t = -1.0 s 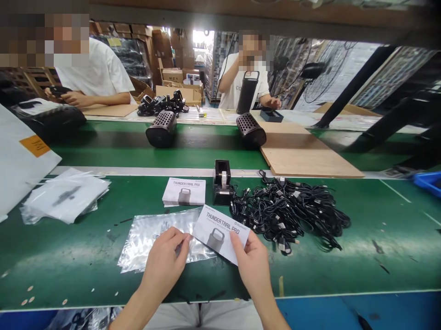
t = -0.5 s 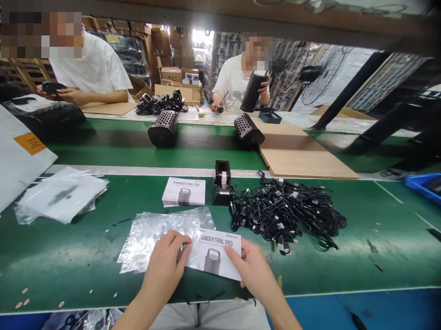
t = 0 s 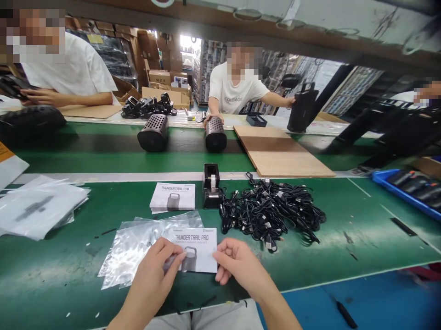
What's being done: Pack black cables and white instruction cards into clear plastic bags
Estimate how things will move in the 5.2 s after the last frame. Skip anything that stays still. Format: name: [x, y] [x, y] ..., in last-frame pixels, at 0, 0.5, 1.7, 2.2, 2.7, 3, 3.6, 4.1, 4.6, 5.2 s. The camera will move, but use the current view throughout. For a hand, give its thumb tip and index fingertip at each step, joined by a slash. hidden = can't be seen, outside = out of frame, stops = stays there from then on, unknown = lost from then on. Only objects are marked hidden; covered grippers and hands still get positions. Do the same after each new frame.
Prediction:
white instruction card: [192, 249] [162, 235] [154, 241] [156, 236] [156, 281] [185, 281] [181, 259] [189, 264] [198, 251] [187, 252]
clear plastic bag: [152, 249] [158, 243] [152, 251] [152, 247] [151, 283] [181, 282] [181, 259] [189, 263] [198, 250] [186, 252]
coiled black cable: hidden hidden [196, 260] [173, 254] [140, 288] [163, 279] [165, 266] [176, 270] [186, 261] [174, 259]
left hand: [183, 252]/[183, 257] [186, 252]/[184, 263] [182, 253]/[182, 258] [180, 247]/[180, 252] [150, 254]/[169, 231] [168, 253]/[174, 251] [169, 231]/[167, 229] [169, 239]/[173, 240] [179, 236]/[182, 238] [171, 226]/[173, 231]
right hand: [211, 251]/[215, 255] [223, 216]/[213, 218] [197, 262]/[197, 259] [183, 245]/[176, 251] [139, 258]/[156, 254] [192, 254]/[205, 260] [194, 236]/[190, 241] [207, 231]/[196, 233] [220, 194]/[217, 194] [210, 202]/[212, 212]

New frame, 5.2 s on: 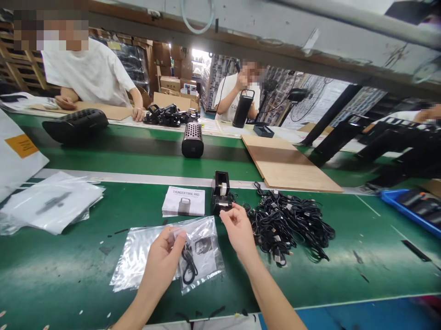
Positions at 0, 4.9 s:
white instruction card: [184, 201] [235, 250]
right hand: [223, 210]/[224, 220] [248, 255]/[241, 253]

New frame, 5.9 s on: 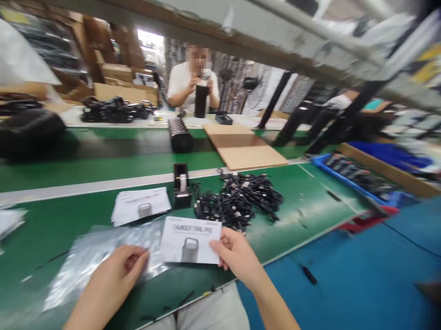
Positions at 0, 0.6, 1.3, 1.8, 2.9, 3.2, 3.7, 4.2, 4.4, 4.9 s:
white instruction card: [191, 241] [182, 240] [183, 245] [178, 258] [165, 265] [111, 273] [108, 266] [109, 266] [107, 266] [101, 270]
clear plastic bag: hidden [116, 260] [117, 263] [114, 268] [111, 272] [107, 276] [106, 275] stops
coiled black cable: hidden hidden hidden hidden hidden hidden hidden hidden [208, 177] [162, 267]
right hand: [209, 244]/[208, 247] [195, 245]/[198, 253] [197, 248]/[200, 254] [191, 260]/[193, 266] [184, 254]/[188, 261] [161, 256]/[158, 265] [196, 191]/[198, 193] [191, 196]/[195, 199] [202, 184]/[198, 191] [170, 269]/[167, 270]

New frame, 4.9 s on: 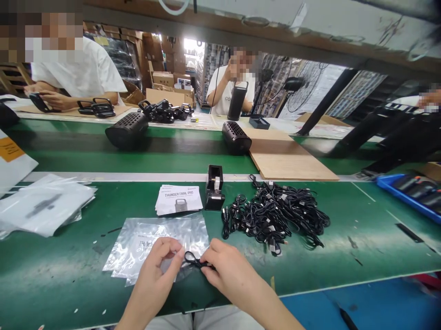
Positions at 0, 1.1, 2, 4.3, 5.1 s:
white instruction card: [150, 249] [183, 283] [191, 259] hidden hidden
clear plastic bag: [152, 254] [179, 280] [190, 256] hidden hidden
coiled black cable: [197, 261] [170, 288] [185, 266] hidden hidden
white instruction card: [179, 199] [179, 199] [179, 199] [172, 197] [222, 247]
left hand: [183, 251]/[183, 257] [174, 248]/[182, 250] [170, 234]/[179, 233] [107, 249]/[132, 244] [180, 247]/[175, 248]
right hand: [205, 266]/[201, 267] [187, 276]/[197, 266] [215, 228]/[201, 234] [173, 210]/[175, 215] [237, 245]/[242, 257]

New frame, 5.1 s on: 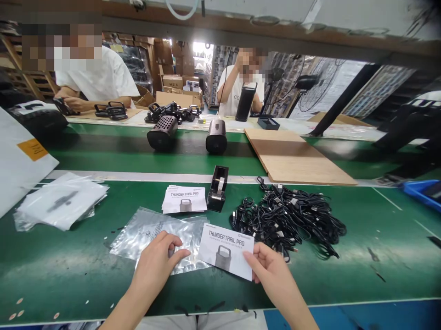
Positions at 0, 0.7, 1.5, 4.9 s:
white instruction card: [227, 250] [215, 244] [194, 254] [214, 295]
clear plastic bag: [167, 241] [166, 243] [159, 252] [204, 279]
left hand: [184, 247]/[180, 248] [178, 243]/[177, 256] [186, 253]/[186, 261] unknown
right hand: [242, 250]/[247, 262] [229, 246]/[235, 259] [212, 261]/[213, 281] [191, 272]/[210, 275]

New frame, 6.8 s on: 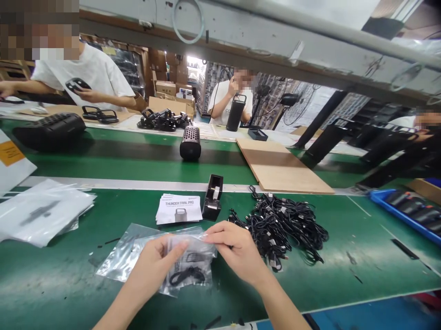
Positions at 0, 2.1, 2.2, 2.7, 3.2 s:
left hand: [185, 239]/[182, 247] [129, 318]/[142, 294] [143, 309]/[156, 290] [144, 284]/[155, 277] [144, 283]/[153, 277]
right hand: [218, 238]/[203, 239] [182, 222]/[183, 217] [182, 223]/[184, 216] [170, 222]/[177, 219] [176, 220]/[176, 223]

